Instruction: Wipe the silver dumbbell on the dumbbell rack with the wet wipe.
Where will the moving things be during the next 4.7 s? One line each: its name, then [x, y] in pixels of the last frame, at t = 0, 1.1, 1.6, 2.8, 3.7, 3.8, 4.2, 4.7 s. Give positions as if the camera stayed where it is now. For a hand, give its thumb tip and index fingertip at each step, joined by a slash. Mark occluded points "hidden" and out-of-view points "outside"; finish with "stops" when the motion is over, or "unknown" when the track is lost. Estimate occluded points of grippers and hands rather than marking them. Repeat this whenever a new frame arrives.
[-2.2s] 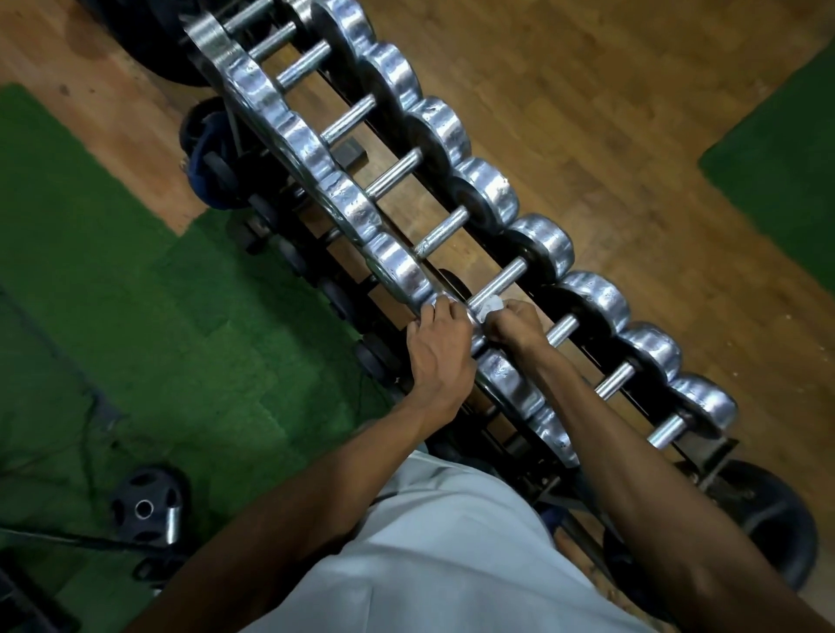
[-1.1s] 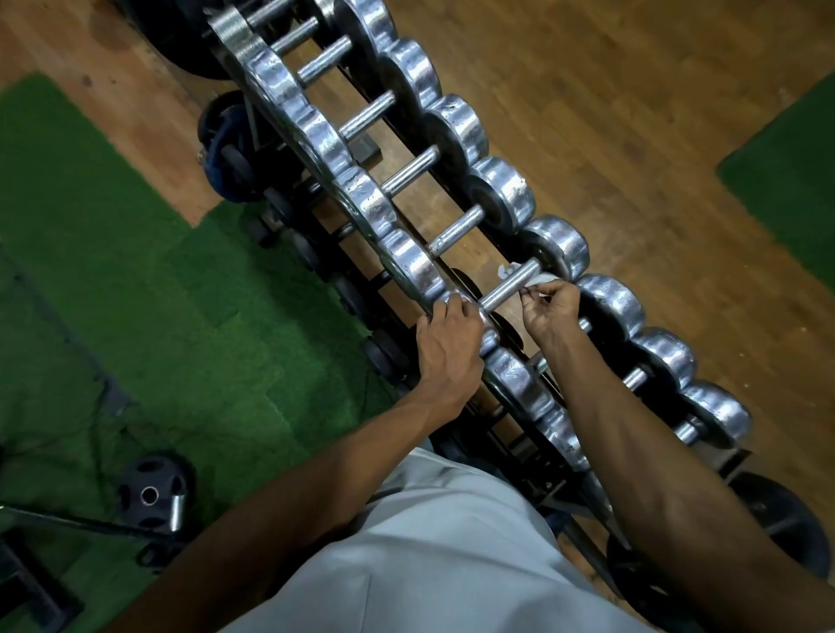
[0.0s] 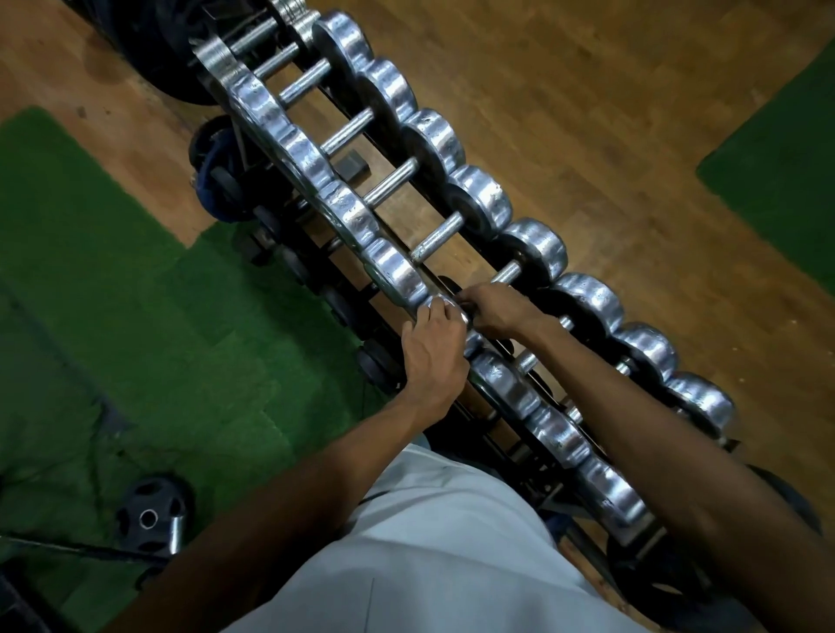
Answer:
white wet wipe: hidden [492, 291] [507, 259] [496, 278] [527, 301] [512, 306] [518, 363] [509, 355]
left hand: [448, 349]/[448, 309] [448, 355]/[447, 323] [453, 349]/[445, 313] [445, 353]/[445, 317] [501, 351]/[476, 326] [521, 363]/[493, 338] [534, 402]/[505, 379] [525, 397]/[505, 372]
right hand: [480, 323]/[460, 310] [506, 283]/[509, 274] [520, 263]/[524, 274] [481, 255]/[485, 264] [530, 302]/[530, 307] [525, 310]/[524, 309] [525, 370]/[527, 360] [510, 356]/[506, 352]

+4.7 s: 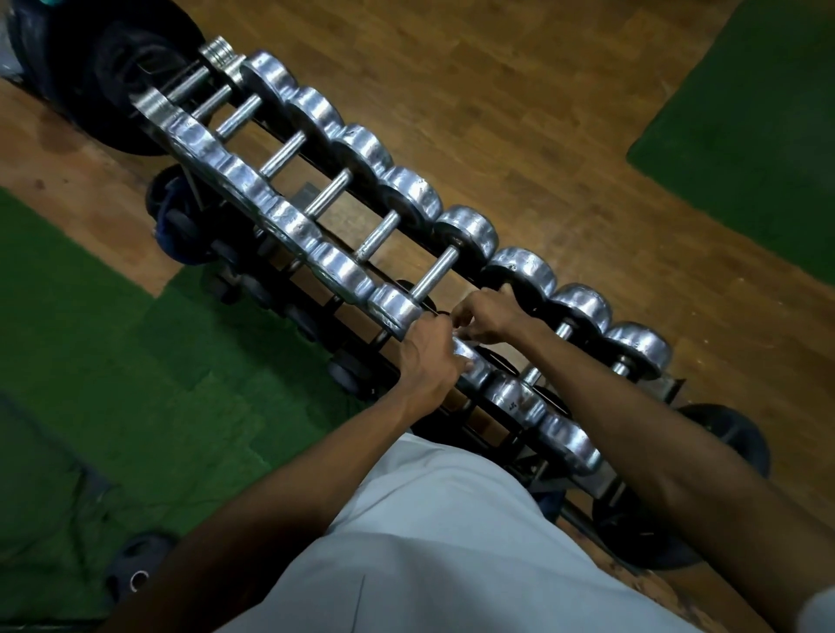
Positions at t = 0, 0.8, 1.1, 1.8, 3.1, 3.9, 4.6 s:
white wet wipe: [458, 332] [477, 340] [485, 346] [472, 330] [490, 291] [469, 318] [498, 288]
right hand: [459, 332]/[455, 329] [485, 351]/[489, 356] [484, 358]/[485, 360] [485, 355]/[473, 341] [509, 305]/[505, 290] [494, 362]/[453, 329] [520, 333]/[505, 289]

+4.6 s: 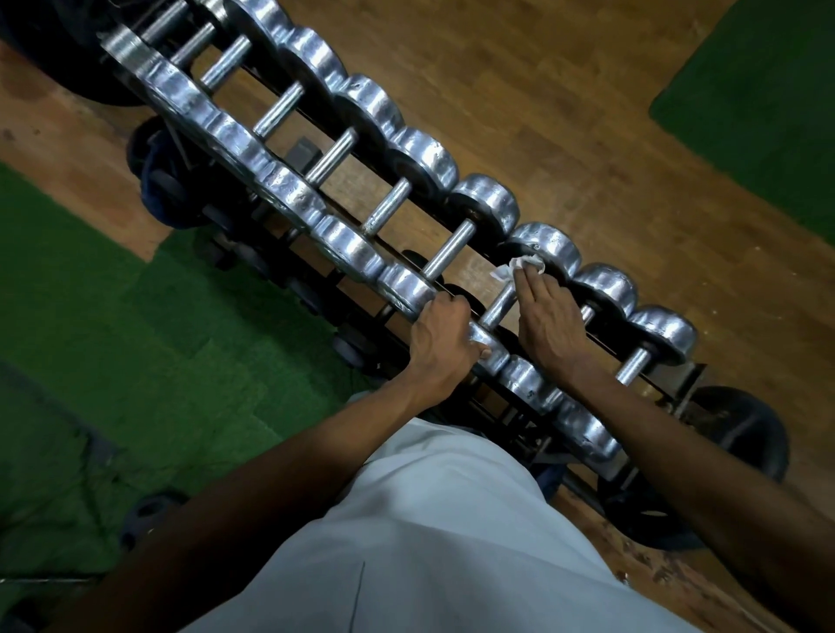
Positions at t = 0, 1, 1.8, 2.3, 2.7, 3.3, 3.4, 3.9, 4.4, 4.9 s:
white wet wipe: [518, 268] [509, 271] [502, 293] [498, 308] [535, 322] [535, 363] [536, 366] [566, 360] [537, 361] [520, 355]
left hand: [485, 350]/[461, 326] [486, 348]/[462, 327] [490, 350]/[464, 325] [476, 355]/[460, 348] [480, 374]/[459, 375] [484, 419]/[471, 399] [486, 419]/[468, 407] [515, 418]/[500, 422] [544, 405]/[535, 415] [532, 410]/[532, 408]
right hand: [540, 317]/[526, 269] [521, 278]/[524, 273] [498, 305]/[493, 323] [493, 326]/[499, 333] [525, 330]/[531, 323] [533, 370]/[538, 363] [549, 368]/[544, 369] [585, 364]/[576, 361] [554, 374]/[551, 371] [534, 351]/[529, 352]

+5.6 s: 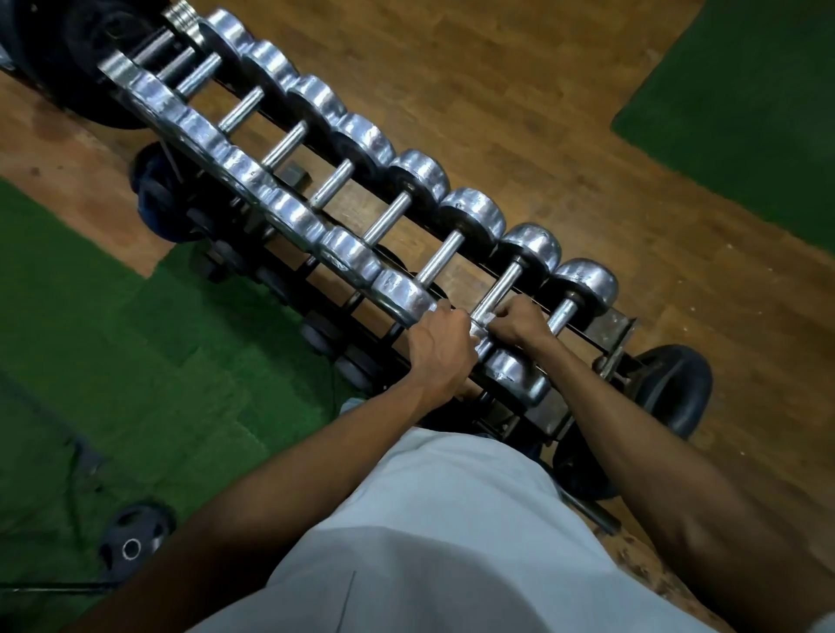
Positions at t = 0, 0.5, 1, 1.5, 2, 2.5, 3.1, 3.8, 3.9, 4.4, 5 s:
white wet wipe: [487, 318] [474, 296] [498, 270] [524, 279] [525, 271] hidden hidden [497, 270] [498, 270] [502, 269] [467, 299]
left hand: [476, 335]/[458, 336] [477, 332]/[457, 328] [472, 333]/[461, 324] [470, 335]/[462, 324] [467, 336]/[463, 326] [468, 336]/[466, 321] [462, 340]/[464, 330] [466, 337]/[463, 325] stops
right hand: [495, 334]/[498, 333] [495, 312]/[478, 301] [498, 282]/[510, 275] [515, 282]/[530, 282] [517, 274]/[524, 274] [484, 321]/[489, 319] [503, 299]/[496, 283] [522, 309]/[496, 274] [521, 306]/[499, 268] [501, 329]/[503, 270] [482, 306]/[492, 321]

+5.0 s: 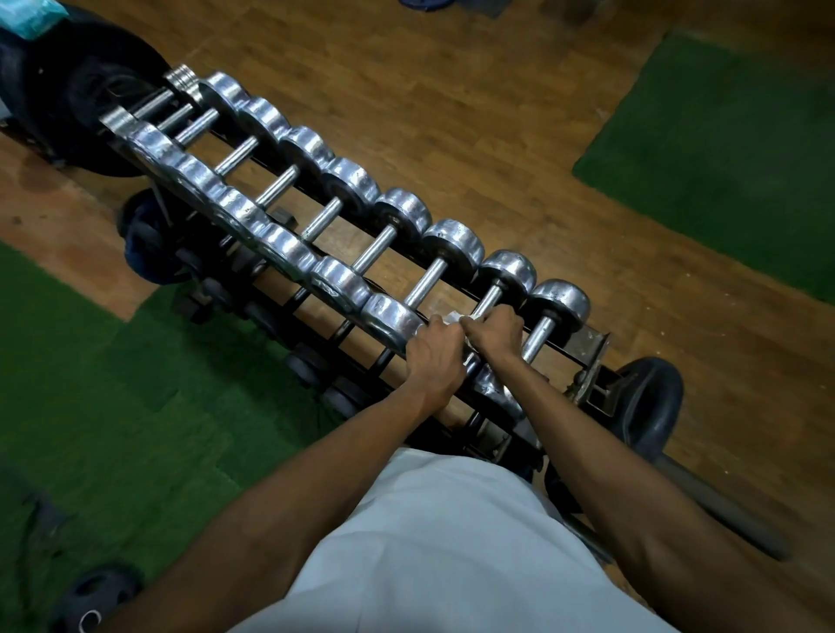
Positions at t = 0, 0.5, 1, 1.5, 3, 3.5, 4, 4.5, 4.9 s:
white wet wipe: [453, 318] [482, 338] [513, 367] hidden [525, 330] [539, 331] [512, 367] [536, 326] [532, 313]
left hand: [450, 352]/[452, 339] [498, 367]/[457, 351] [509, 393]/[459, 354] stops
right hand: [467, 325]/[477, 337] [487, 342]/[498, 334] [522, 375]/[518, 369] [497, 361]/[495, 357] [547, 356]/[546, 342] [542, 353]/[549, 324] [536, 396]/[520, 377] [538, 384]/[541, 319] [541, 360]/[528, 318]

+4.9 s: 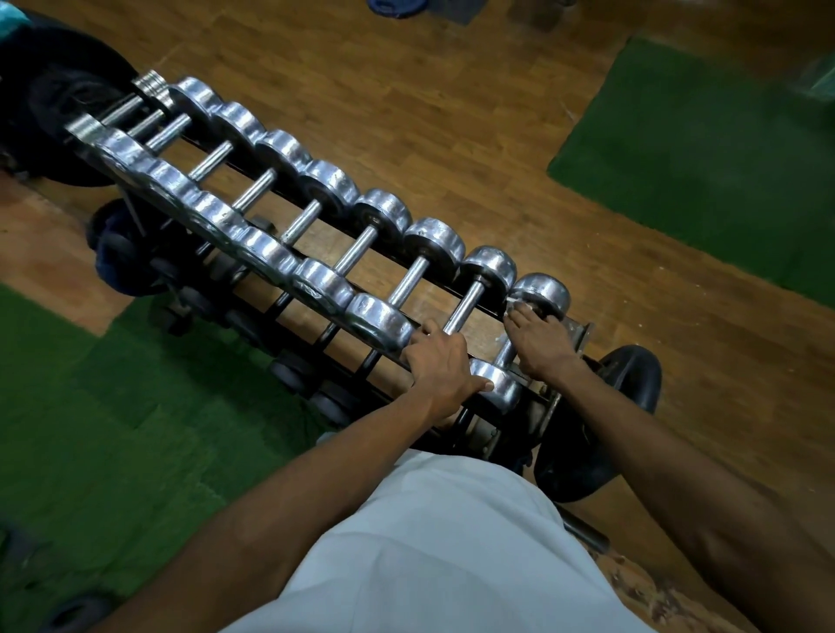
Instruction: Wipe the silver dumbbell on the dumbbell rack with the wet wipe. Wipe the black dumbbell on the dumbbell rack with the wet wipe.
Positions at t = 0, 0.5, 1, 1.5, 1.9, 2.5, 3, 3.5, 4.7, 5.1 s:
white wet wipe: [514, 307] [499, 334] [499, 333] [511, 352] [515, 335] [508, 345] [438, 357] [426, 415] [456, 430] [453, 422]
left hand: [492, 384]/[444, 349] [491, 381]/[446, 345] [491, 383]/[445, 352] [490, 382]/[443, 352] [489, 382]/[443, 357] [449, 387]/[430, 372] [403, 397]/[396, 398] [387, 442]/[386, 442] [413, 455]/[407, 448] [421, 448]/[413, 435]
right hand: [525, 352]/[510, 312] [511, 370]/[496, 356] [543, 374]/[495, 337] [523, 368]/[515, 343] [526, 340]/[518, 334] [527, 338]/[517, 338] [437, 357]/[449, 356] [425, 408]/[434, 399] [461, 432]/[466, 425] [461, 439]/[453, 441]

